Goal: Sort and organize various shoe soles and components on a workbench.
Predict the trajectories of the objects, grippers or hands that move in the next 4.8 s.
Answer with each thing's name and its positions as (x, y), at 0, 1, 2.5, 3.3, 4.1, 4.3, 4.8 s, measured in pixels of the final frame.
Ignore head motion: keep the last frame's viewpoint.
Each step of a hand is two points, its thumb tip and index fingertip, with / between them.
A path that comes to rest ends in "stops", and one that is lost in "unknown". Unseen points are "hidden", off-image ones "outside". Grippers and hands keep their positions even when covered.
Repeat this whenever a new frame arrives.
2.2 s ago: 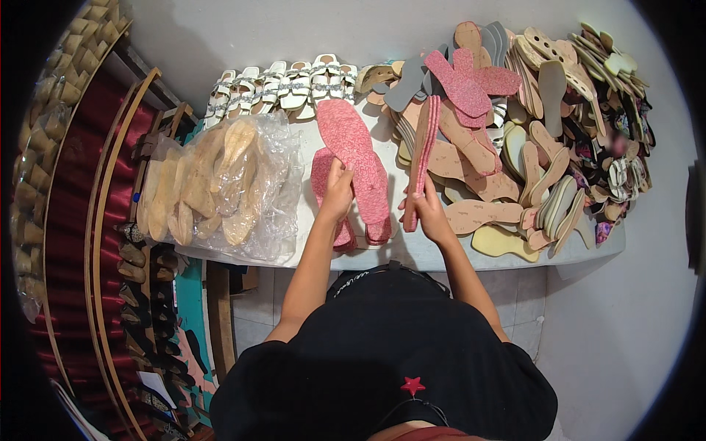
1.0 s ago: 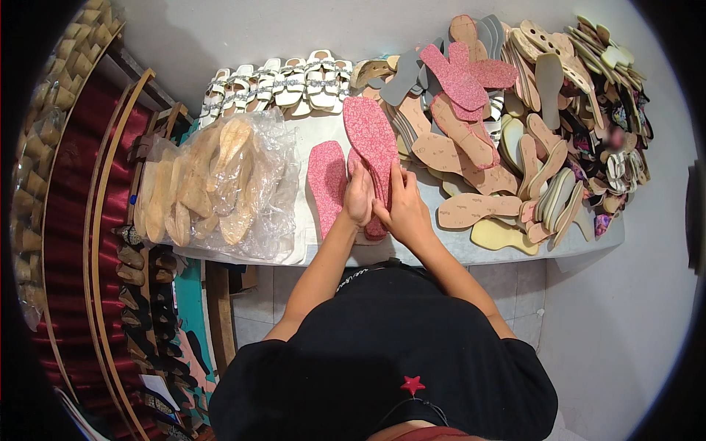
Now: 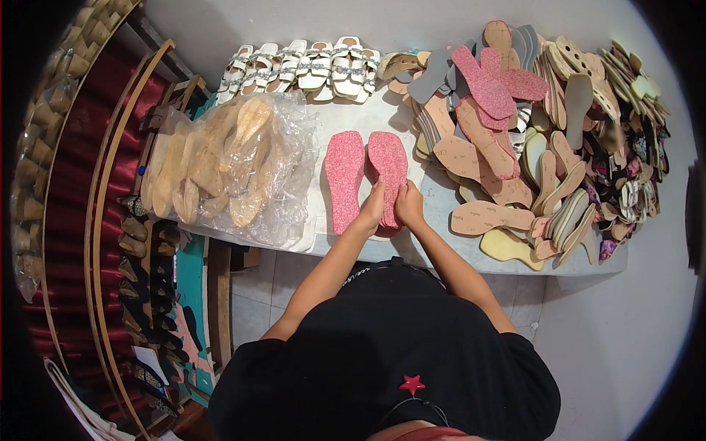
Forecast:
bunch of pink patterned insoles: (484, 86) (484, 86) (509, 157) (418, 143) (418, 150) stops
left hand: (379, 179)/(388, 180) (395, 190)/(381, 188) (440, 154)/(455, 157) (406, 151)/(421, 144) (404, 158)/(425, 159) (398, 160)/(414, 162) (394, 160)/(420, 159)
right hand: (404, 182)/(402, 182) (396, 192)/(406, 181) (495, 205)/(513, 204) (414, 191)/(434, 161) (414, 194)/(431, 167) (423, 189)/(433, 166) (413, 198)/(432, 165)

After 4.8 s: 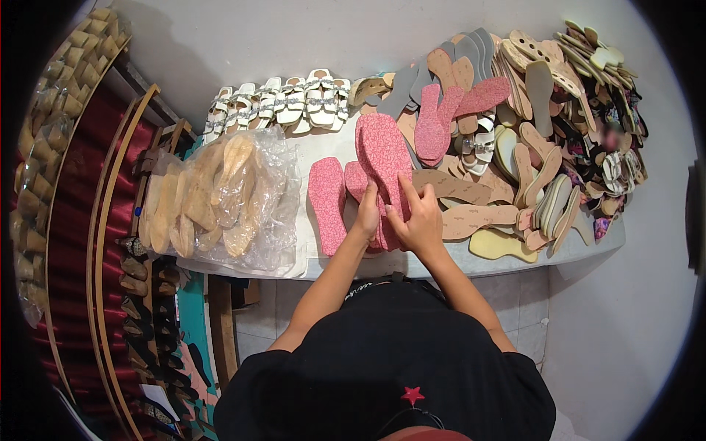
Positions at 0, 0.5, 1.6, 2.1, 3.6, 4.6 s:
bunch of pink patterned insoles: (387, 168) (391, 168) (379, 188) (369, 195) (367, 202) (367, 202)
left hand: (368, 177)/(394, 173) (373, 175)/(400, 174) (385, 191)/(375, 191) (367, 208)/(356, 197) (342, 203)/(315, 176) (353, 191)/(340, 175)
right hand: (391, 209)/(403, 175) (388, 210)/(404, 177) (396, 201)/(400, 201) (384, 202)/(386, 197) (346, 174)/(340, 159) (443, 150)/(456, 149)

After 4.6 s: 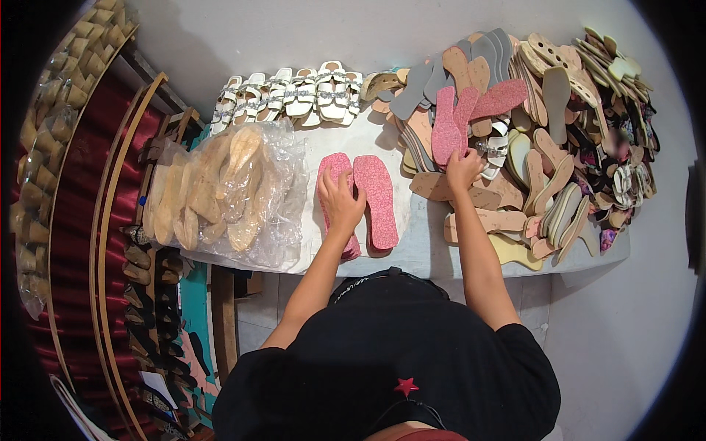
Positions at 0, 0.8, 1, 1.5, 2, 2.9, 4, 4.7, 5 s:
bunch of pink patterned insoles: (448, 128) (443, 189) (437, 201) (405, 159) (387, 160) (385, 163) (376, 196) (378, 187) (378, 187)
pink patterned insole: (495, 100) (495, 100) (495, 100) (495, 100) (495, 100) (495, 100) (495, 100) (481, 109) (479, 107)
left hand: (362, 188)/(350, 172) (430, 197)/(433, 175) (427, 201)/(436, 187) (390, 173)/(391, 162) (367, 167)/(388, 158) (366, 170)/(397, 160) (380, 206)/(365, 194) (392, 227)/(390, 197) (394, 226)/(392, 197)
right hand: (456, 151)/(468, 152) (467, 175)/(466, 158) (452, 170)/(456, 145) (427, 182)/(435, 170) (396, 192)/(419, 166) (383, 204)/(415, 169) (390, 209)/(393, 197) (454, 127)/(457, 132) (468, 116)/(470, 125)

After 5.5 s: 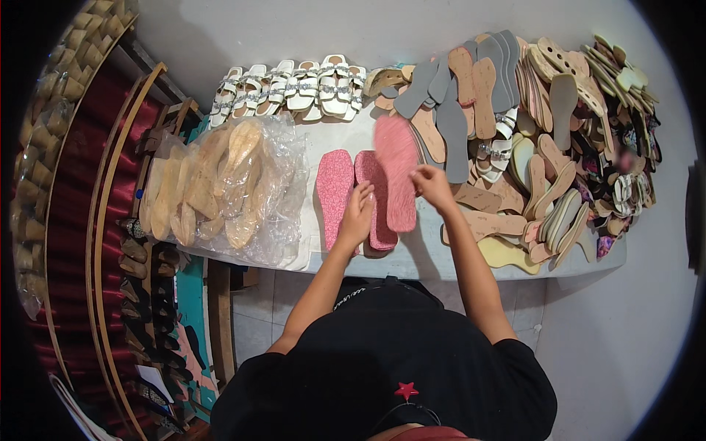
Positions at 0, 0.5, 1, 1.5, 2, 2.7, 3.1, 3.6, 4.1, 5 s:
pink patterned insole: (397, 171) (379, 194) (378, 193) (377, 187) stops
pink insole with tan backing: (462, 76) (462, 76) (462, 76) (462, 76) (462, 76) (433, 73) (365, 149) (338, 191) stops
left hand: (375, 198)/(371, 183) (379, 207)/(370, 192) (381, 209)/(374, 193) (390, 211)/(388, 182) (385, 224)/(390, 186) (395, 201)/(387, 177) (369, 165)/(367, 156) (336, 202)/(323, 188) (333, 210)/(321, 192) (342, 227)/(329, 206)
right hand: (413, 171)/(412, 175) (392, 194)/(398, 187) (387, 202)/(394, 187) (404, 185)/(417, 169) (474, 113)/(486, 105) (448, 117)/(450, 115) (392, 204)/(394, 193) (349, 216)/(355, 201) (347, 219)/(352, 202) (345, 227)/(351, 210)

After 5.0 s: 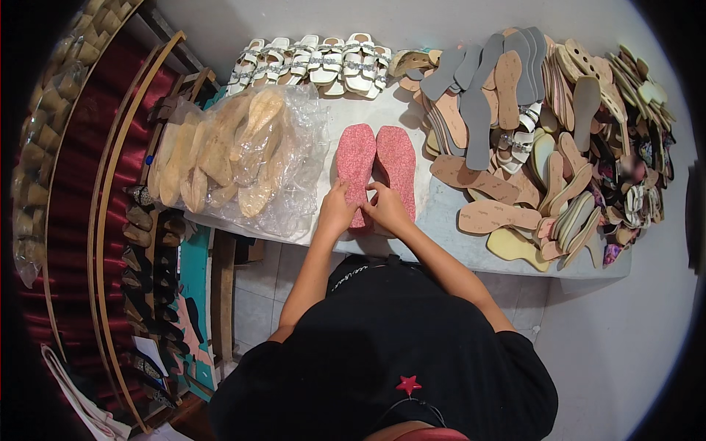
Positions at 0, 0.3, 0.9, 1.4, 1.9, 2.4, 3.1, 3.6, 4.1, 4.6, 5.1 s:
stack of pink patterned insoles: (355, 176) (355, 176) (355, 176) (355, 176) (355, 176) (355, 176) (355, 176) (357, 177) (358, 175) (360, 174) (360, 117)
stack of pink patterned insoles: (397, 174) (397, 174) (397, 174) (397, 174) (397, 174) (397, 174) (397, 174) (396, 173) (386, 176) (390, 176) (407, 107)
gray insole with tan backing: (509, 88) (509, 88) (507, 87) (477, 101) (426, 134) (452, 154) (492, 86) (507, 70) stops
left hand: (358, 204)/(346, 182) (359, 205)/(348, 185) (404, 189)/(395, 165) (423, 179)/(418, 160) (437, 171)/(433, 161) (437, 182)/(438, 170) (411, 177)/(411, 168) (353, 189)/(334, 170) (360, 186)/(362, 190) (364, 182)/(370, 184) (361, 130)/(364, 132)
right hand: (362, 204)/(369, 188) (364, 203)/(370, 188) (502, 123)/(521, 113) (478, 152)/(482, 136) (430, 198)/(449, 177) (446, 191)/(453, 181) (481, 127)/(493, 120) (395, 187)/(404, 197) (387, 187)/(395, 195) (392, 185)/(392, 191) (411, 132)/(405, 132)

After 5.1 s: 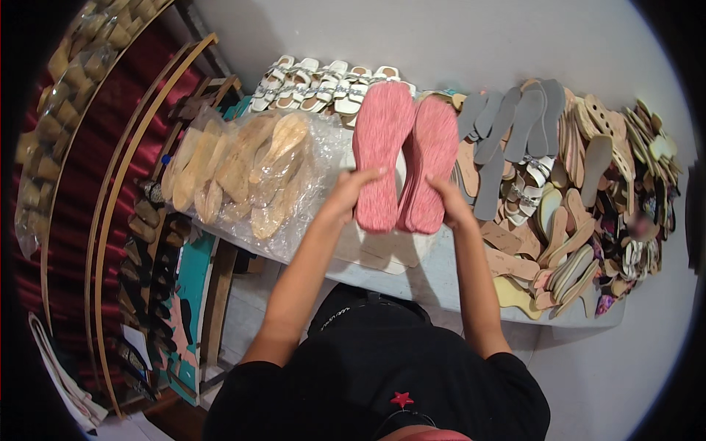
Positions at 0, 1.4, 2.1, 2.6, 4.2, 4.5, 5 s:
stack of pink patterned insoles: (381, 157) (308, 70) stops
stack of pink patterned insoles: (430, 163) (342, 77) stops
gray insole: (489, 182) (489, 182) (489, 182) (489, 182) (489, 182) (490, 180) (519, 188)
tan printed insole: (496, 236) (496, 236) (496, 236) (496, 236) (474, 227) (469, 223) (472, 220)
left hand: (380, 170)/(382, 171) (306, 71)/(312, 78) (308, 77)/(298, 71) (320, 80)/(315, 66) (453, 218)/(443, 199) (449, 216)/(440, 202) (439, 200)/(437, 198)
right hand: (426, 176)/(420, 175) (341, 77)/(345, 88) (342, 80)/(360, 94) (339, 80)/(364, 83) (490, 232)/(490, 229) (485, 210)/(489, 210) (530, 222)/(527, 221)

